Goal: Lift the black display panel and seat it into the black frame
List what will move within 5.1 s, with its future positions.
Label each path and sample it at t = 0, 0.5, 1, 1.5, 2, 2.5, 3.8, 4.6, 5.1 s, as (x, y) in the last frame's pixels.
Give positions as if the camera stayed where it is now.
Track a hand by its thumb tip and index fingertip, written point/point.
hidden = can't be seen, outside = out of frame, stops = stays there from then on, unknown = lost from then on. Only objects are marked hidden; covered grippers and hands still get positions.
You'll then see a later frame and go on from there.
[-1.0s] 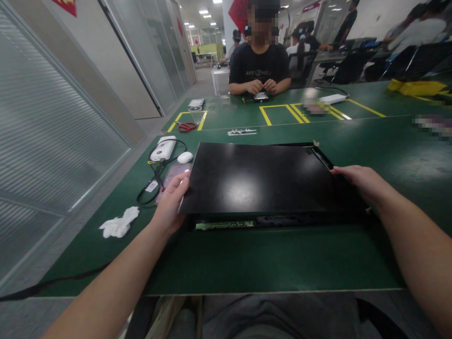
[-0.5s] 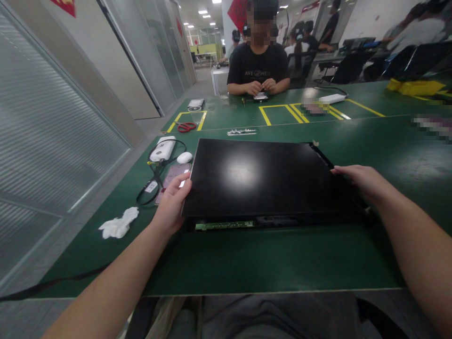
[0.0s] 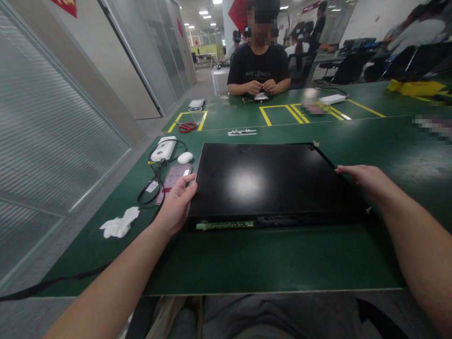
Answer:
left hand: (202, 184)/(198, 177) (204, 184)/(200, 178) (204, 184)/(201, 177) (206, 185)/(202, 177) (207, 188)/(204, 178) (208, 187)/(204, 175) (220, 211)/(211, 179) (200, 183)/(199, 173) (205, 191)/(204, 179)

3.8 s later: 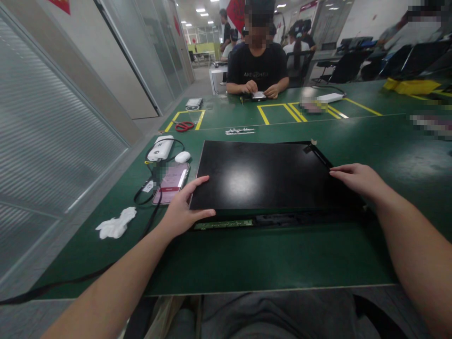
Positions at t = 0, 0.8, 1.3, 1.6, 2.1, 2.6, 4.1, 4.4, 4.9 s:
left hand: (217, 210)/(208, 179) (197, 182)/(197, 172) (203, 191)/(202, 178) (204, 195)/(204, 183) (205, 197)/(207, 185) (205, 197)/(206, 187) (208, 211)/(207, 188) (210, 221)/(212, 192) (210, 220)/(211, 191)
right hand: (330, 173)/(328, 174) (330, 173)/(329, 174) (330, 173)/(329, 174) (330, 173)/(329, 174) (331, 178)/(329, 173) (341, 180)/(328, 171) stops

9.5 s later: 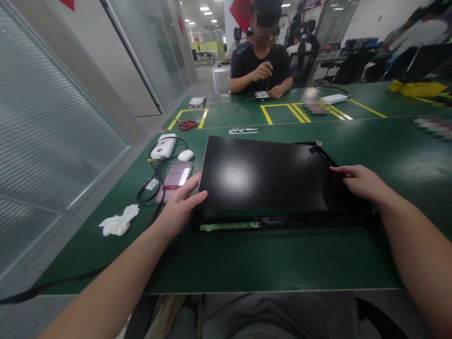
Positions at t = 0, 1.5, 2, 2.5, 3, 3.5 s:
black display panel: (272, 174) (288, 158) (310, 168) (353, 144) (395, 146) (385, 147)
left hand: (209, 192)/(210, 172) (199, 187)/(202, 163) (204, 189)/(214, 178) (215, 199)/(216, 178) (218, 204)/(220, 183) (219, 206)/(223, 187)

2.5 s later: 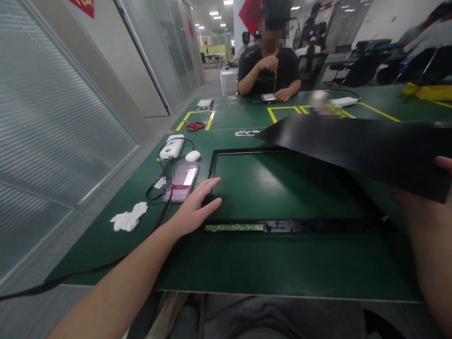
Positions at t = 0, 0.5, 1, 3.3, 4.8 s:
black display panel: (364, 149) (409, 152) (398, 152) (308, 164) (294, 165)
left hand: (221, 200)/(222, 179) (224, 205)/(226, 184) (225, 207)/(229, 189) (212, 192)/(215, 169) (218, 200)/(217, 183)
right hand: (436, 159)/(437, 156) (440, 162)/(448, 161) (437, 169)/(439, 168) (405, 151)/(381, 147) (364, 165)/(366, 156)

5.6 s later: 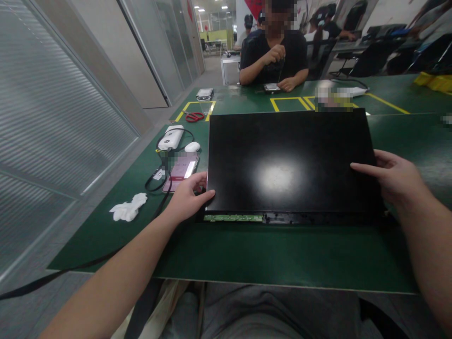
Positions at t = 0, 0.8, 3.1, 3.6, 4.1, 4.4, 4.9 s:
black display panel: (291, 162) (289, 165) (284, 174) stops

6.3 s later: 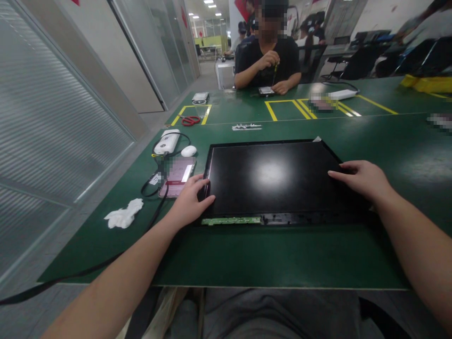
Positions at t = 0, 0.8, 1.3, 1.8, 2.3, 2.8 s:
left hand: (213, 196)/(210, 182) (213, 196)/(210, 178) (214, 196)/(212, 180) (211, 193)/(205, 168) (208, 187)/(204, 166) (208, 182)/(201, 167)
right hand: (328, 173)/(337, 170) (340, 172)/(339, 167) (342, 172)/(341, 169) (348, 170)/(345, 169) stops

